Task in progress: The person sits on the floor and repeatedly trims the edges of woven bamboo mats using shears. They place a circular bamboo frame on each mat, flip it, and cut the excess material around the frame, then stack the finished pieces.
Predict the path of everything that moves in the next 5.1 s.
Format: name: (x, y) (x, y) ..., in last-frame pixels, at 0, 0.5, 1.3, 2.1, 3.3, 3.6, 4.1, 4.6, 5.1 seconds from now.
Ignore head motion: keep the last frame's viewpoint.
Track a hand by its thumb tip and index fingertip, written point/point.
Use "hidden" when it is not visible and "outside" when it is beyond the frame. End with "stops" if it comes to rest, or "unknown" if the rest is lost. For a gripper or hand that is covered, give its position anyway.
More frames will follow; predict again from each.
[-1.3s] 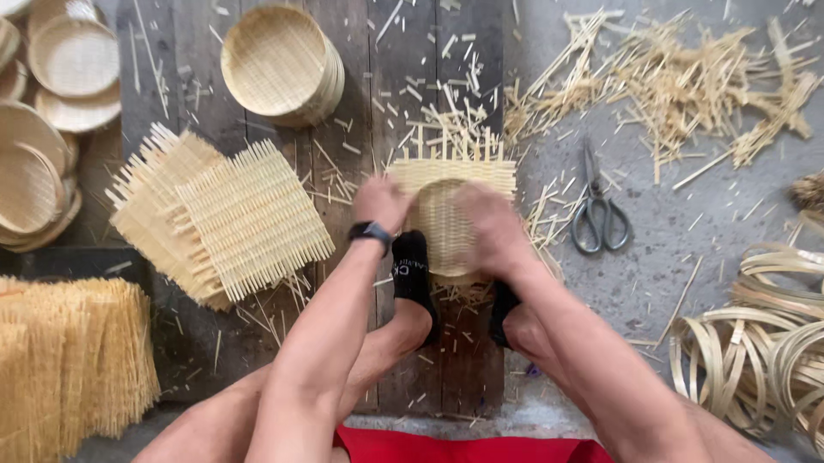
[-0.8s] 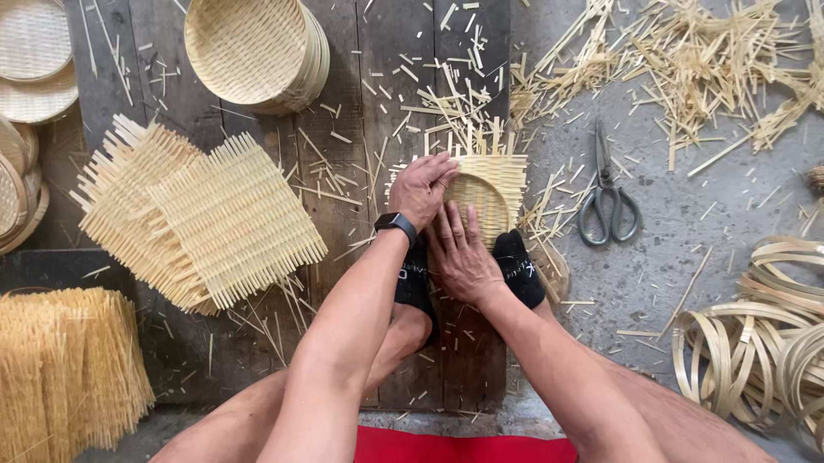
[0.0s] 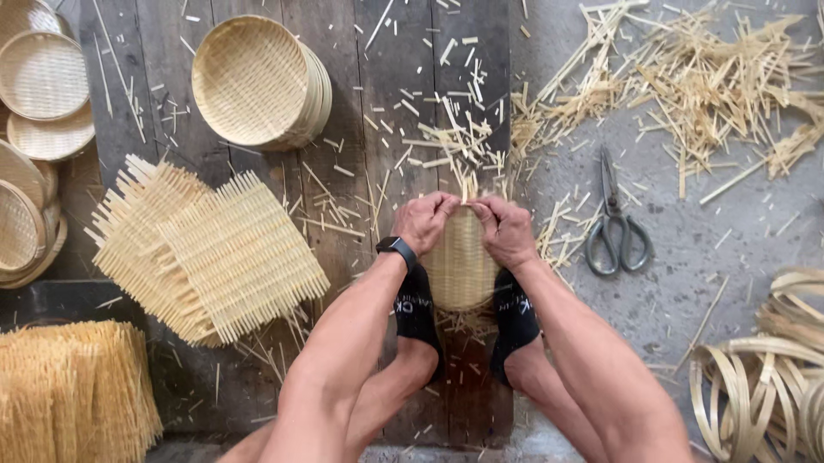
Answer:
large metal shears: (614, 225) (614, 225) (598, 215) (538, 274) (547, 231) (555, 247) (541, 239) (539, 235) (524, 228)
round wooden block: (556, 302) (556, 302) (446, 238) (458, 245) (465, 249) (465, 254) (466, 250) (466, 250) (471, 258)
left hand: (454, 202)/(452, 202) (465, 215)/(461, 190) (482, 238)/(432, 203) (482, 265)/(455, 218) (473, 284)/(487, 234) (495, 289)/(463, 236) (496, 275)/(449, 234) (497, 273)/(442, 226) (482, 288)/(465, 223)
right hand: (475, 208)/(471, 202) (591, 192)/(591, 195) (585, 245)/(600, 235) (522, 281)/(526, 294) (563, 249)/(585, 235) (558, 267)/(586, 249) (562, 250)/(575, 242) (549, 247)/(572, 240) (546, 237)/(562, 227)

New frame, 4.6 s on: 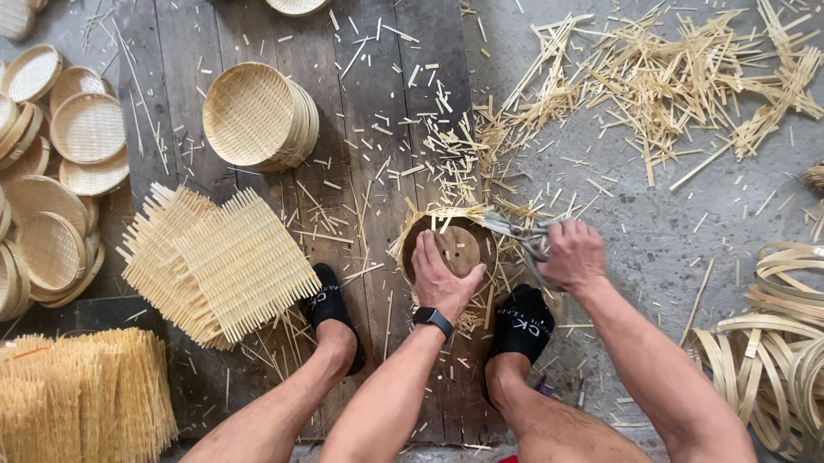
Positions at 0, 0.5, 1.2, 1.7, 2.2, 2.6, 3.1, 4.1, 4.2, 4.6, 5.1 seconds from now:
large metal shears: (523, 234) (507, 228) (524, 232) (521, 231) (517, 229) (523, 231) (520, 232) (590, 208) (584, 234) (576, 240) (576, 240)
woven bamboo mat: (445, 255) (453, 257) (449, 257) (450, 258) (453, 260) (453, 261) (452, 264) (446, 265) (448, 267) stops
round wooden block: (453, 252) (458, 259) (454, 260) (453, 260) (453, 264) (450, 262) (451, 266) (446, 264) (445, 263) (442, 275) (442, 275)
woven bamboo offcut strip: hidden hidden hidden hidden hidden hidden hidden (471, 240) (454, 226) (531, 199) (548, 227)
left hand: (482, 270)/(426, 229) (468, 286)/(447, 225) (466, 295)/(473, 243) (476, 289)/(468, 234) (468, 295)/(483, 253) (477, 284)/(461, 230) (460, 302)/(472, 249) (472, 288)/(449, 232) (471, 271)/(431, 220) (478, 177)/(476, 162) (469, 237)/(460, 226)
right hand: (535, 245)/(557, 237) (531, 236)/(546, 225) (546, 235)/(557, 227) (547, 235)/(558, 227) (535, 237)/(552, 221) (548, 231)/(560, 229) (545, 237)/(558, 228) (560, 215)/(566, 227) (566, 235)/(577, 245) (525, 262)/(543, 250) (486, 270)/(490, 264)

